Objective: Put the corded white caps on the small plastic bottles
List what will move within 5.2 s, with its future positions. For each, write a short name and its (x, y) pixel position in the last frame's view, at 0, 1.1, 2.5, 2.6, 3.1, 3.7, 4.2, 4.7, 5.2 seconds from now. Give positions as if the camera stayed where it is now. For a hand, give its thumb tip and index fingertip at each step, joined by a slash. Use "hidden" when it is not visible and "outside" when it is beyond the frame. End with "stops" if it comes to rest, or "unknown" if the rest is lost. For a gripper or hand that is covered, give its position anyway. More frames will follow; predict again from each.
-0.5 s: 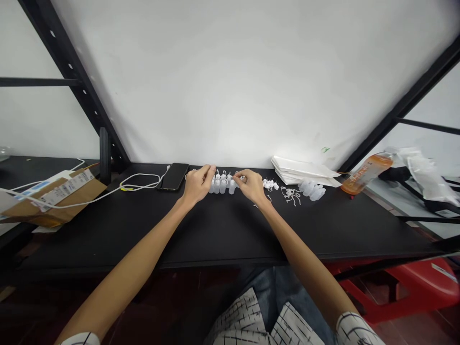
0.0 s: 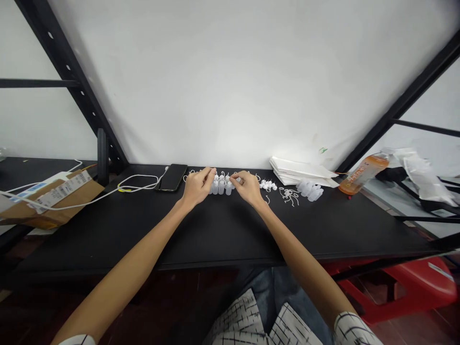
small translucent plastic bottle: hidden (322, 193) (237, 200) (237, 201) (237, 200) (238, 201) (240, 201) stops
white corded cap: hidden (266, 205) (266, 205) (266, 205) (266, 205) (266, 198) (250, 195) (249, 198) (248, 203)
left hand: (214, 171)/(215, 179) (237, 194)/(229, 204) (243, 202)/(236, 204) (243, 202)/(235, 205) (243, 201)/(234, 206) (245, 202)/(238, 204) (247, 205)/(241, 207) stops
right hand: (231, 178)/(230, 180) (317, 190)/(317, 191) (281, 184)/(279, 181) (277, 186)/(275, 185) (266, 195)/(268, 198) (265, 197)/(265, 195) (248, 197)/(246, 196) (247, 200)/(244, 200) (249, 204)/(245, 203)

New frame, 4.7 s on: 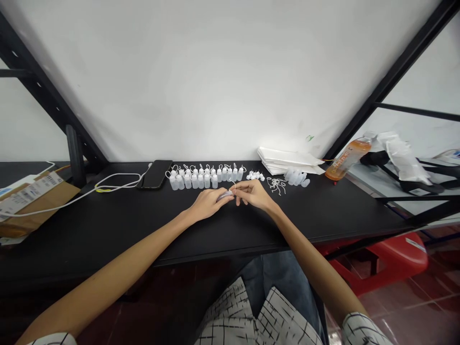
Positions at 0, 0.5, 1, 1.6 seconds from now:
left hand: (232, 197)/(228, 200) (233, 199)/(229, 200) (233, 201)/(230, 196) (227, 194)/(231, 190)

